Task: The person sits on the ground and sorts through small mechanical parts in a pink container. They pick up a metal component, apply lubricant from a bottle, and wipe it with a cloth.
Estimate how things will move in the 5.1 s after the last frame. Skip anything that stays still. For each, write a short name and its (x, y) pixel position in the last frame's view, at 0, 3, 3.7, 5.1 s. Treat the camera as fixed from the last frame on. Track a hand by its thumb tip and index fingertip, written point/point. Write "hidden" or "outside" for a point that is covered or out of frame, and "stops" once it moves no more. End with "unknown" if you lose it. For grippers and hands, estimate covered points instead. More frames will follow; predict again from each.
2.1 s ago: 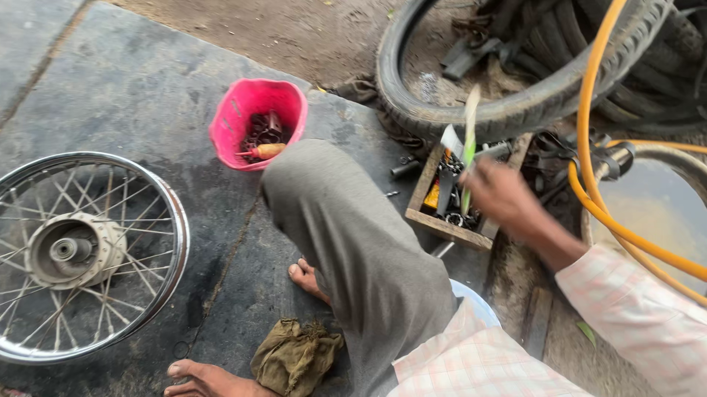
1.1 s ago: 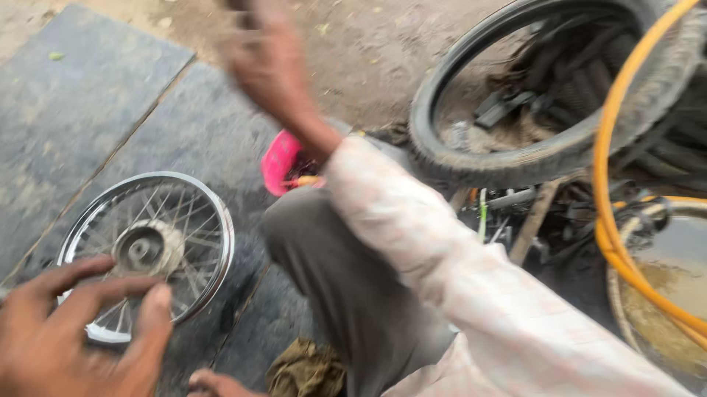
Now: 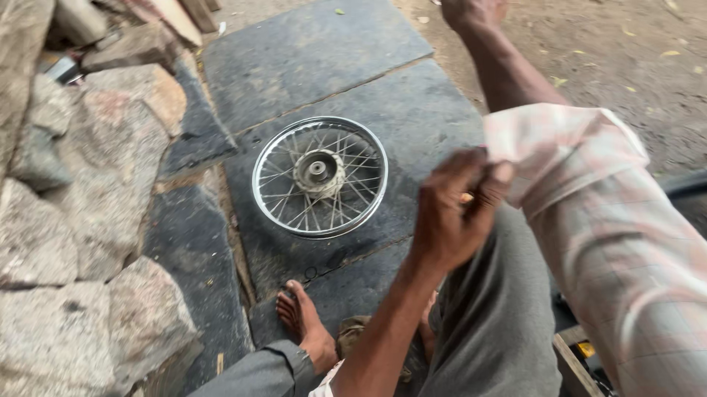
left hand: (507, 179)/(510, 169) (133, 352)/(138, 331) (161, 291)/(160, 284) (144, 276)/(141, 281)
right hand: outside/(446, 2) (379, 107)/(376, 105) (229, 295)/(221, 292) (310, 240)/(303, 231)

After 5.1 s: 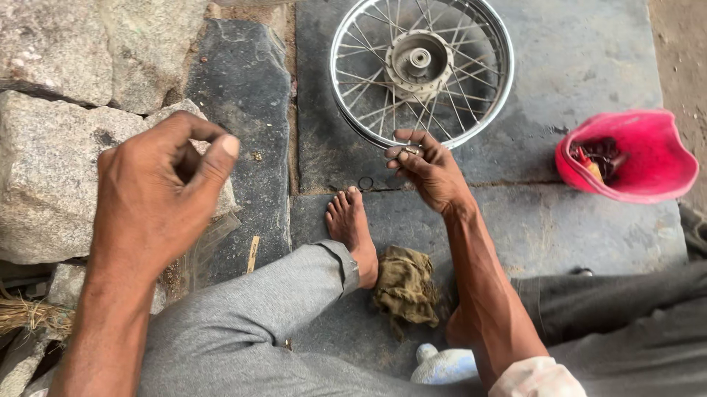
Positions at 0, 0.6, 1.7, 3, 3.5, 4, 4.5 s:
pink plastic container: (626, 157) (626, 157) (626, 157) (623, 152) (478, 204) (473, 214) (473, 214)
small yellow oil bottle with red nozzle: (592, 170) (592, 170) (592, 170) (581, 165) (450, 219) (446, 226) (555, 157)
small thin metal bolt: (410, 149) hidden hidden (439, 195) (405, 181) (415, 181) (422, 180)
left hand: (233, 147)/(222, 150) (254, 157)/(237, 157) (297, 161)/(285, 161) (441, 201)/(433, 185) (405, 190)/(404, 181) (412, 189)/(406, 182) (420, 188)/(415, 179)
right hand: (403, 153)/(398, 138) (443, 187)/(449, 186) (437, 187)/(439, 186) (585, 182)/(582, 181) (447, 254)/(447, 235) (460, 221)/(457, 203) (549, 173)/(554, 149)

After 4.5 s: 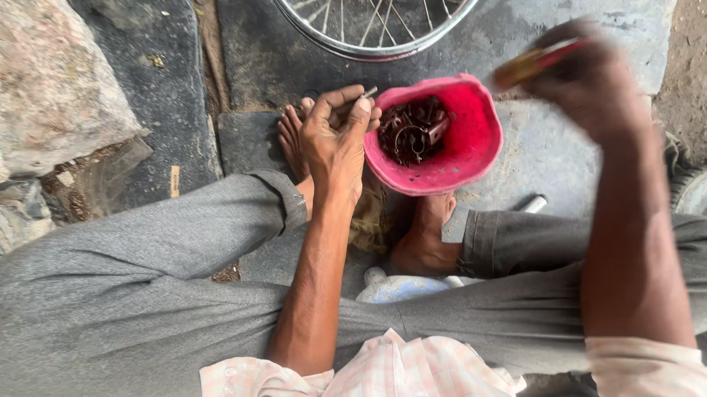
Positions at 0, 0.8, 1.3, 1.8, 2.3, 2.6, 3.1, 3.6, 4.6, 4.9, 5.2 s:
small yellow oil bottle with red nozzle: (530, 65) (554, 109) stops
small thin metal bolt: (369, 94) (383, 111) (385, 107) (377, 120) (380, 120) (382, 119) (383, 117) (383, 118) (388, 105) (382, 113) (376, 120)
left hand: (366, 104)/(361, 91) (376, 118)/(375, 106) (379, 112)/(377, 103) (370, 121)/(373, 115) (373, 120)/(376, 115) (376, 118)/(380, 114) (378, 117)/(381, 111) (378, 117)/(382, 111) (380, 110)/(383, 106) (379, 117)/(386, 120) (368, 117)/(372, 121)
right hand: (522, 86)/(534, 55) (461, 119)/(451, 116) (465, 153)/(444, 155) (400, 154)/(374, 144) (394, 158)/(383, 146) (396, 149)/(387, 130) (395, 151)/(386, 137) (399, 162)/(394, 149) (464, 114)/(462, 110) (449, 116)/(449, 109) (427, 122)/(407, 93)

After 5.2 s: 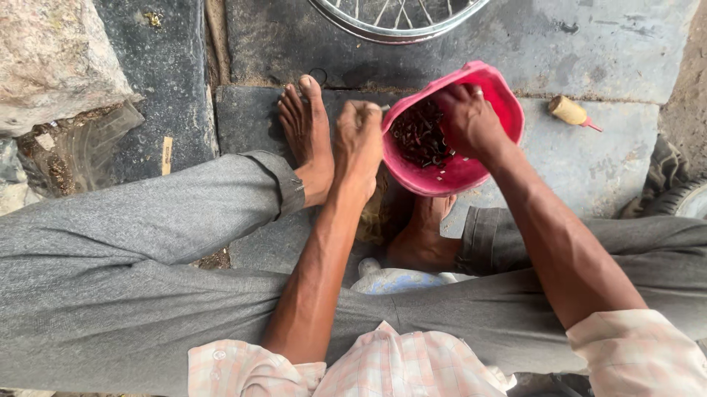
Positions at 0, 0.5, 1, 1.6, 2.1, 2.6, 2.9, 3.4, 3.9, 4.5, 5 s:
pink plastic container: (452, 129) (455, 132) (458, 134) (455, 135) (457, 137) (453, 137) (454, 137) (454, 137) (455, 141) (463, 144) (463, 144)
small thin metal bolt: (383, 108) (394, 107) (406, 106) (401, 103) (406, 103) (393, 91) (394, 88) (402, 89) (400, 97) hidden hidden
metal bolt with washer and nut: hidden hidden hidden hidden hidden hidden hidden hidden hidden (477, 136) (450, 121)
left hand: (375, 104)/(379, 109) (390, 108)/(394, 116) (395, 103)/(401, 107) (389, 99)/(396, 103) (397, 101)/(404, 103) (382, 89)/(390, 91) (383, 87)/(389, 92) (393, 89)/(395, 92) (394, 101)/(394, 94) (426, 110)/(441, 115) (438, 118)/(432, 120)
right hand: (435, 115)/(418, 83) (458, 133)/(435, 133) (435, 149)/(406, 133) (414, 179)/(390, 156) (447, 110)/(442, 98) (450, 133)/(451, 105) (494, 115)/(488, 86) (497, 114)/(494, 99) (436, 121)/(443, 109) (498, 117)/(498, 95) (486, 102)/(476, 99)

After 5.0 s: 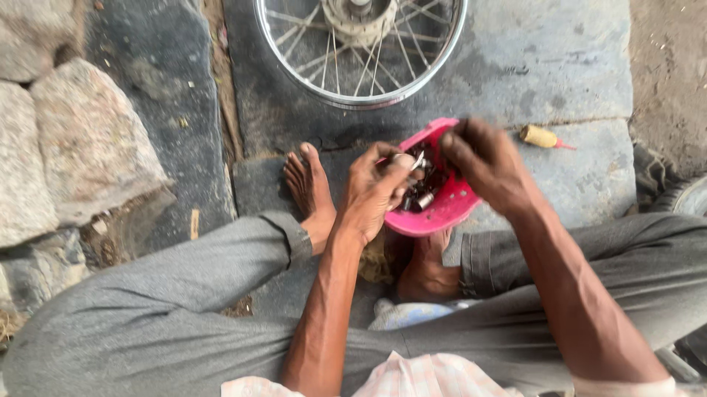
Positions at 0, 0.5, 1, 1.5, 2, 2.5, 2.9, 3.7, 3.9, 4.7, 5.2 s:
metal bolt with washer and nut: (419, 162) (406, 156) (405, 157) (405, 158) (404, 153) (407, 156) (406, 158) (402, 156) (402, 159) (351, 178) (335, 180)
left hand: (408, 162)/(405, 164) (390, 148)/(391, 162) (389, 149)/(390, 161) (390, 149)/(390, 164) (387, 147)/(390, 160) (392, 149)/(394, 163) (394, 149)/(394, 166) (388, 148)/(390, 163) (390, 149)/(392, 163) (341, 154)/(352, 155) (298, 151)/(316, 155)
right hand: (442, 143)/(436, 141) (422, 159)/(426, 150) (411, 166)/(420, 145) (416, 160)/(415, 162) (420, 155)/(416, 146) (425, 140)/(419, 130) (423, 145)/(423, 124) (421, 160)/(429, 113) (419, 164)/(422, 119) (524, 141)/(523, 132) (428, 185)/(419, 176)

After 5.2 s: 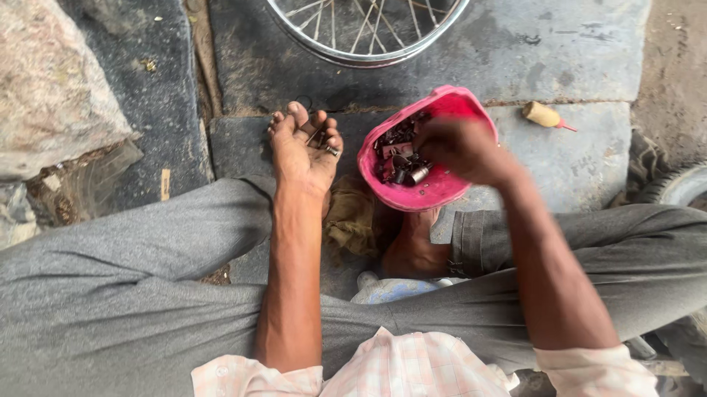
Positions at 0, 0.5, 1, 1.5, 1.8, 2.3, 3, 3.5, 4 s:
metal bolt with washer and nut: (325, 143) (337, 134) (348, 121) (358, 129) (359, 127) hidden hidden hidden hidden
metal clamp bracket: hidden (441, 150) (474, 148) (509, 147) stops
black ribbed rubber boot: hidden hidden hidden hidden hidden (447, 113) (397, 117) (402, 119) (438, 94)
left hand: (286, 108)/(306, 114) (330, 114)/(337, 113) (342, 110)/(351, 103) (347, 104)/(358, 106) (350, 107)/(359, 104) (401, 114)/(416, 115) (368, 102)/(383, 120) (376, 100)/(389, 123) (419, 121)/(419, 85)
right hand: (424, 155)/(416, 145) (441, 144)/(432, 140) (524, 123)/(525, 130) (410, 161)/(403, 140) (444, 142)/(430, 127) (466, 122)/(476, 110) (583, 95)/(596, 72) (469, 113)/(456, 82) (460, 94)/(452, 89)

